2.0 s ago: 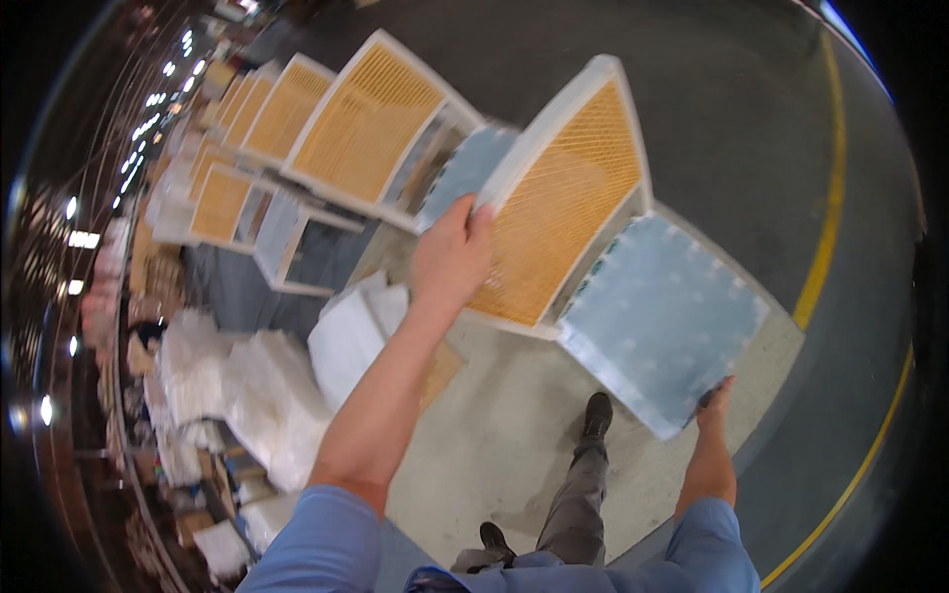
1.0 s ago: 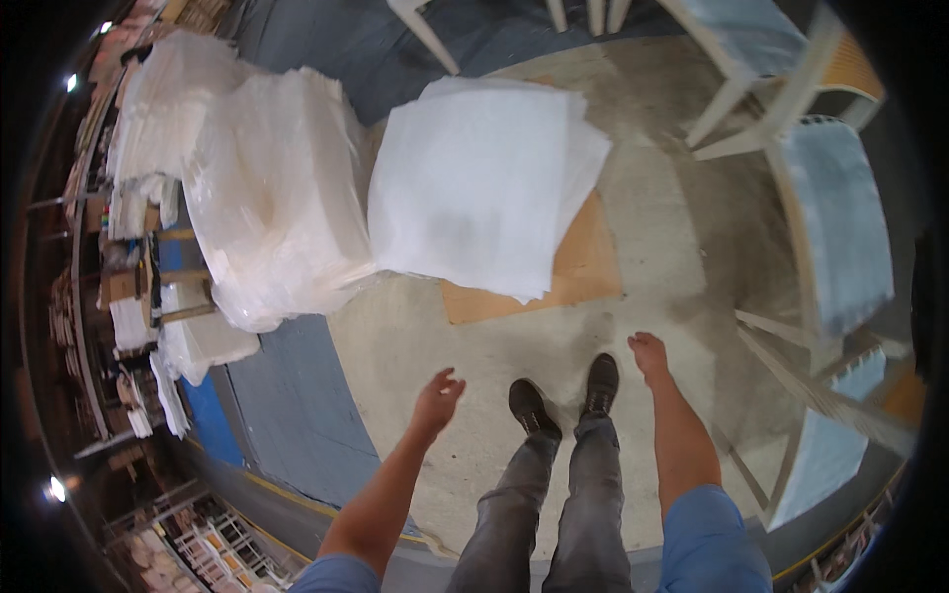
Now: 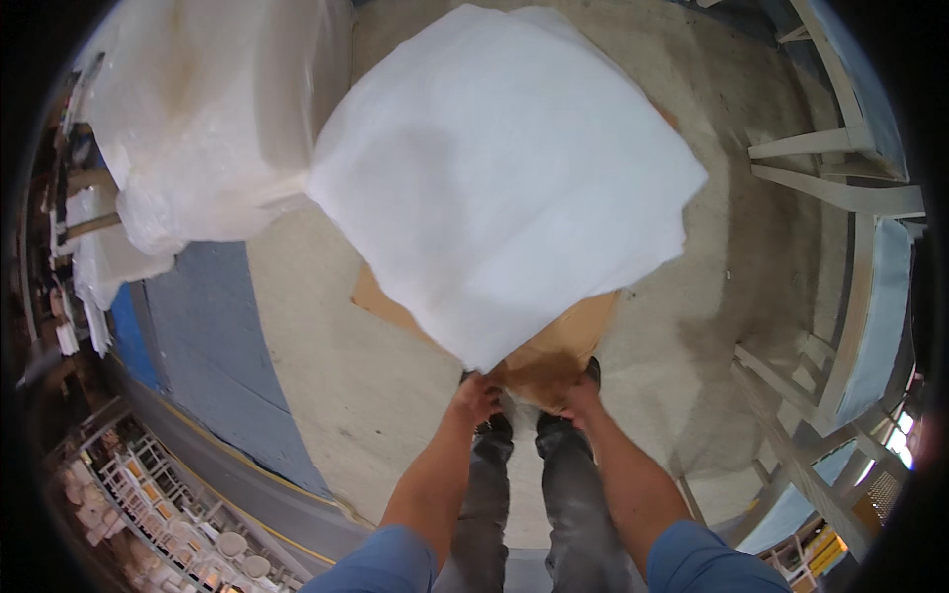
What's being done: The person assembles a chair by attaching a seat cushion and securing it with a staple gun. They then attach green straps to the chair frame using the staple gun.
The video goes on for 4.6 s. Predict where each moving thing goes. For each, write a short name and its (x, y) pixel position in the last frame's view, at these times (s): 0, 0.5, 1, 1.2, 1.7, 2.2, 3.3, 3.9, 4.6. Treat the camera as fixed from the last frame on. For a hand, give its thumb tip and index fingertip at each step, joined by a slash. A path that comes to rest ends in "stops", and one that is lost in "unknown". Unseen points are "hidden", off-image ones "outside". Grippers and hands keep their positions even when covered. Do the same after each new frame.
stack of white foam sheets on cardboard: (501, 185) (471, 275) (348, 333) (336, 307) (243, 320) (227, 326) (227, 326) hidden hidden
left hand: (480, 359)/(492, 365) (390, 391)/(401, 380) (297, 405)/(294, 400) (329, 470)/(319, 456) (372, 548)/(357, 532) (384, 549)/(381, 539) (275, 584)/(283, 578) (269, 580)/(275, 574) (260, 589)/(267, 585)
right hand: (551, 380)/(557, 372) (676, 281)/(674, 283) (511, 323)/(513, 334) (451, 352)/(467, 351) (303, 379)/(322, 373) (404, 486)/(410, 475) (241, 468)/(257, 452) (183, 509)/(183, 503) (195, 539)/(195, 535)

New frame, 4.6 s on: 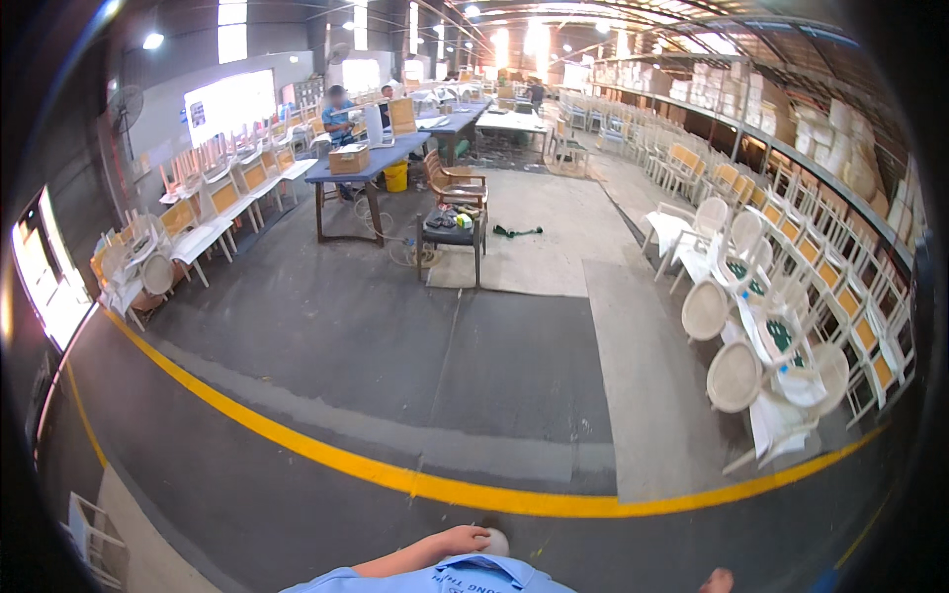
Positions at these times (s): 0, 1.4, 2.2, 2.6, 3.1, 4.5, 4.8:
left hand: (486, 550)/(481, 538) (553, 254)/(548, 257) (571, 214)/(567, 218) (589, 184)/(588, 187) (597, 193)/(594, 195) (636, 173)/(634, 176) (647, 176)/(645, 180)
right hand: (699, 567)/(695, 572) (628, 310)/(627, 316) (648, 226)/(648, 228) (627, 234)/(626, 237) (663, 202)/(665, 205) (678, 176)/(677, 179) (683, 169)/(682, 171)

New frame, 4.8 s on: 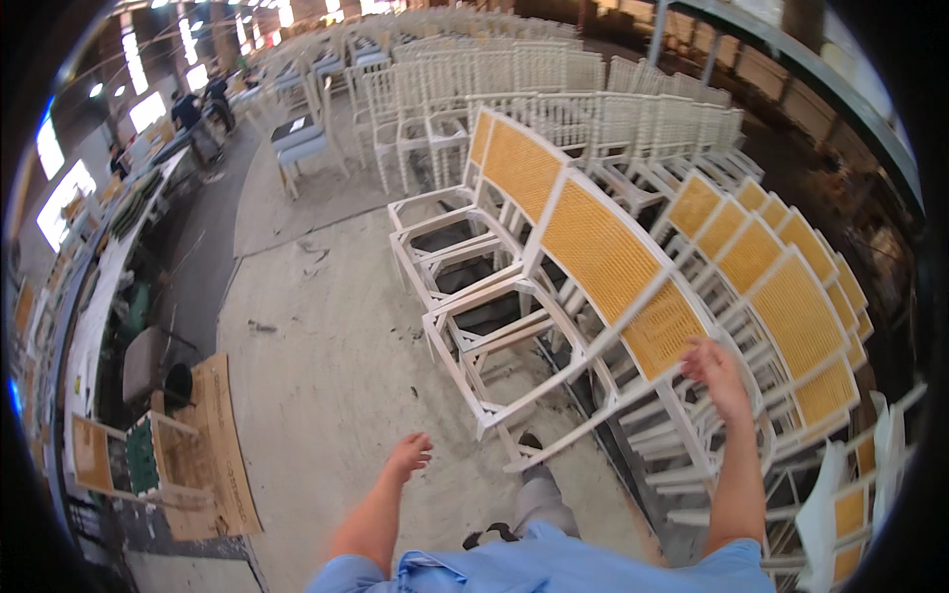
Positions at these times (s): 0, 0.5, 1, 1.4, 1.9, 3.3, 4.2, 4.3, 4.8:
white cane-back chair frame without seat: (549, 319) (562, 305) (564, 304) (453, 424) outside hidden hidden hidden hidden
left hand: (429, 431)/(427, 431) (489, 392)/(476, 405) (475, 452)/(466, 450) (409, 582)/(394, 568) outside unknown
right hand: (702, 344)/(689, 341) (652, 245)/(650, 250) (714, 226)/(706, 217) (582, 280)/(554, 259) unknown

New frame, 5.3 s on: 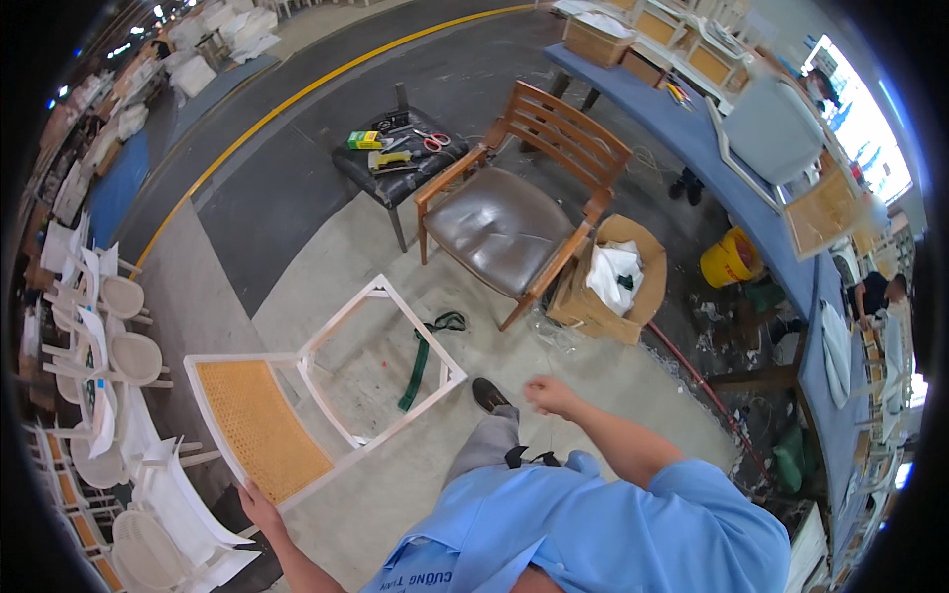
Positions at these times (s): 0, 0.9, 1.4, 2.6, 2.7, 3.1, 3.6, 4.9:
green webbing strap: (424, 350) (424, 350) (424, 350) (419, 360) (426, 349) (419, 305) (431, 271) (363, 271)
left hand: (246, 478)/(244, 473) (266, 506)/(255, 519) (449, 277)/(449, 285) (454, 301)/(455, 304) (455, 295)/(455, 296) (434, 286)/(425, 285) (453, 313)/(442, 323) (390, 270)/(380, 282)
right hand: (521, 391)/(521, 393) (436, 215)/(435, 211) (429, 204)/(440, 201) (422, 194)/(427, 196) (420, 197)/(425, 197) (393, 229)/(380, 233) (435, 256)/(428, 269) (336, 275)/(348, 285)

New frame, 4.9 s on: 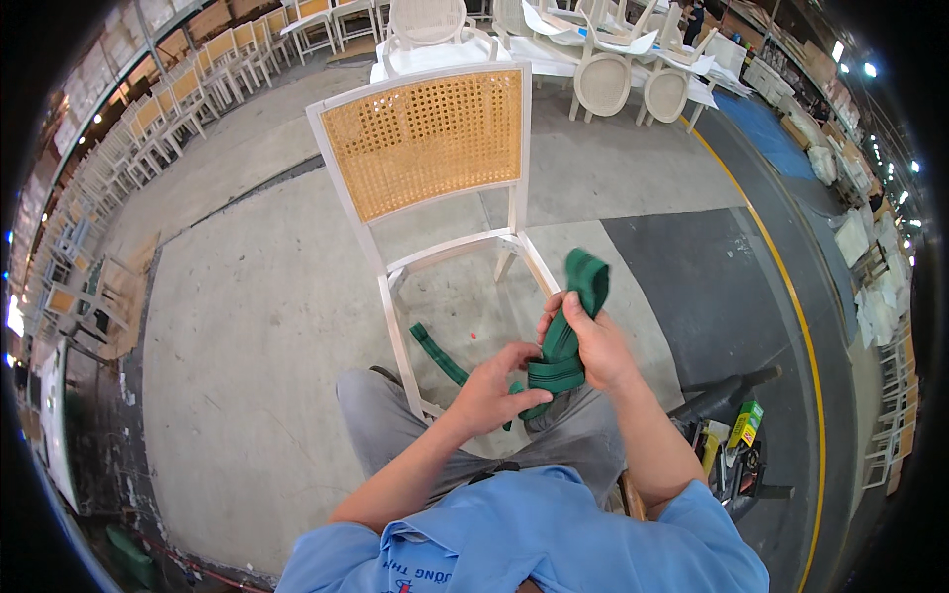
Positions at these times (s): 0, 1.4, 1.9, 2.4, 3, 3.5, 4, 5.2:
green webbing strap: (564, 344) (457, 375) (460, 386) (462, 383) (463, 369) (462, 361) (465, 361) (453, 365)
left hand: (542, 385)/(534, 362) (438, 374)/(434, 360) (439, 370)/(434, 348) (442, 366)/(427, 336) (427, 312)/(420, 309) (422, 294)/(406, 276) (424, 289)/(408, 275) (416, 286)/(410, 273)
right hand: (569, 293)/(549, 309) (458, 406)/(456, 399) (460, 373)/(456, 352) (459, 356)/(452, 344) (436, 298)/(436, 296) (415, 271)/(417, 271) (415, 272)/(417, 269) (705, 465)/(713, 461)

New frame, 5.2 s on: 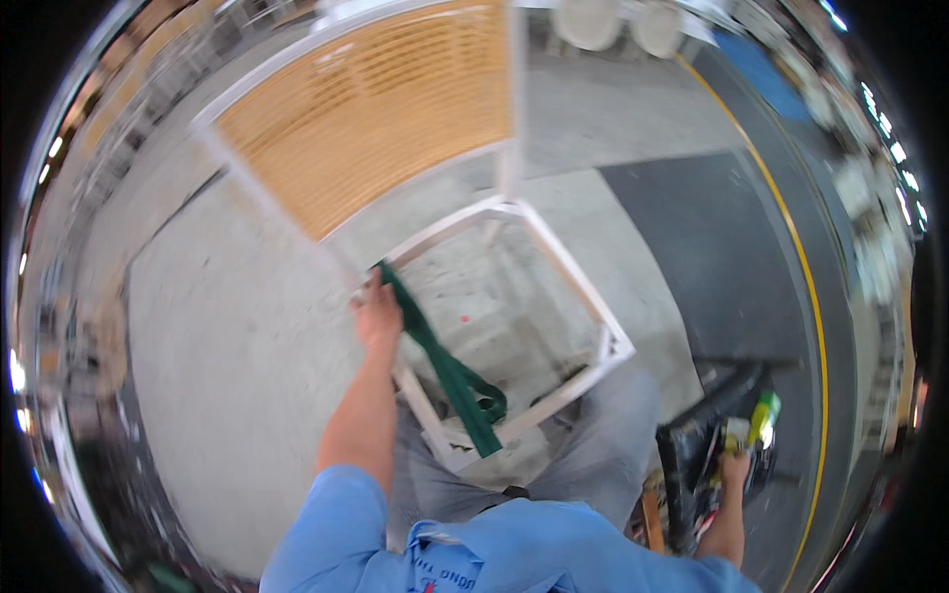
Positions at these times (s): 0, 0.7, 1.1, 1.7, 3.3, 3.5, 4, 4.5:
white cane-back chair frame without seat: (437, 230) (437, 230) (437, 230) (437, 230) (425, 219) (474, 235) (445, 224) (463, 220)
green webbing strap: (445, 363) (467, 351) (473, 350) (477, 351) (437, 345) (437, 345) (437, 345) (453, 322)
yellow pneumatic staple gun: (734, 442) (439, 286) (403, 276) (398, 279) (706, 367) (770, 454) (723, 444) (715, 470)
left hand: (391, 287)/(382, 270) (398, 291)/(385, 272) (401, 293)/(388, 273) (399, 291)/(388, 275) (378, 288)/(357, 270) (409, 326)/(367, 312) (429, 362)/(414, 355) (466, 358)/(447, 347)
right hand: (715, 456)/(721, 449) (439, 271)/(446, 272) (390, 260)/(402, 265) (389, 265)/(401, 272) (712, 345)/(707, 340) (775, 422)/(764, 424) (729, 428)/(724, 431) (726, 398)/(726, 386)

